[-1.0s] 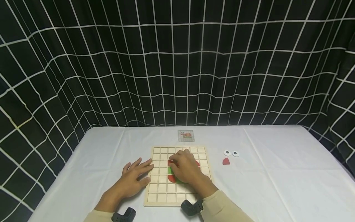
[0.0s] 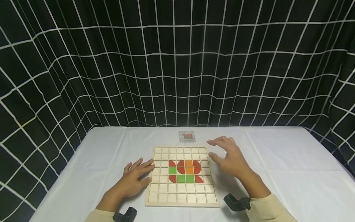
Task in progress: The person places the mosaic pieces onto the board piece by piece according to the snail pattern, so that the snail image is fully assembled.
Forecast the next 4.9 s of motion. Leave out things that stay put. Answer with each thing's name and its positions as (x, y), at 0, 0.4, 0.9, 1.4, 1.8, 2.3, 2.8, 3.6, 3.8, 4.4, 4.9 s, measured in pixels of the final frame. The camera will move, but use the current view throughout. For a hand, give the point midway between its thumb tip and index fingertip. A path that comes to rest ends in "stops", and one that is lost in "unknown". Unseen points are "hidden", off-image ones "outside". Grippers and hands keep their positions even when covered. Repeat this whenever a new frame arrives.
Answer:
red quarter-circle mosaic piece: (227, 162) (227, 162) (226, 162) (226, 164) (221, 159) (203, 151) (178, 153) (165, 163) stops
right hand: (214, 145) (229, 145) (229, 155) (229, 158) (225, 154) (208, 148) (186, 149) (173, 156) (174, 157) (173, 157) (186, 144)

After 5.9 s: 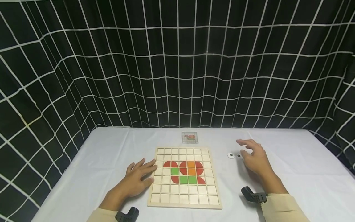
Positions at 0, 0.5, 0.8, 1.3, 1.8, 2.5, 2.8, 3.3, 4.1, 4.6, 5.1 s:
round white eye piece: (239, 156) (239, 156) (239, 156) (237, 153) (221, 146) (187, 146) (180, 151) (175, 155) stops
right hand: (242, 141) (241, 149) (239, 150) (238, 148) (224, 143) (192, 144) (185, 147) (181, 151) (185, 146) (213, 132) (234, 137)

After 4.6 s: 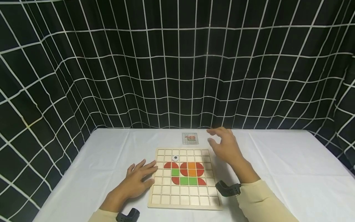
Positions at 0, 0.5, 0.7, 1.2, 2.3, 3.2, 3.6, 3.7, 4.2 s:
round white eye piece: (231, 156) (231, 156) (231, 156) (231, 157) (207, 144) (170, 151) (168, 157) (168, 157) hidden
right hand: (213, 133) (235, 138) (235, 142) (233, 151) (211, 142) (177, 147) (175, 152) (175, 152) unknown

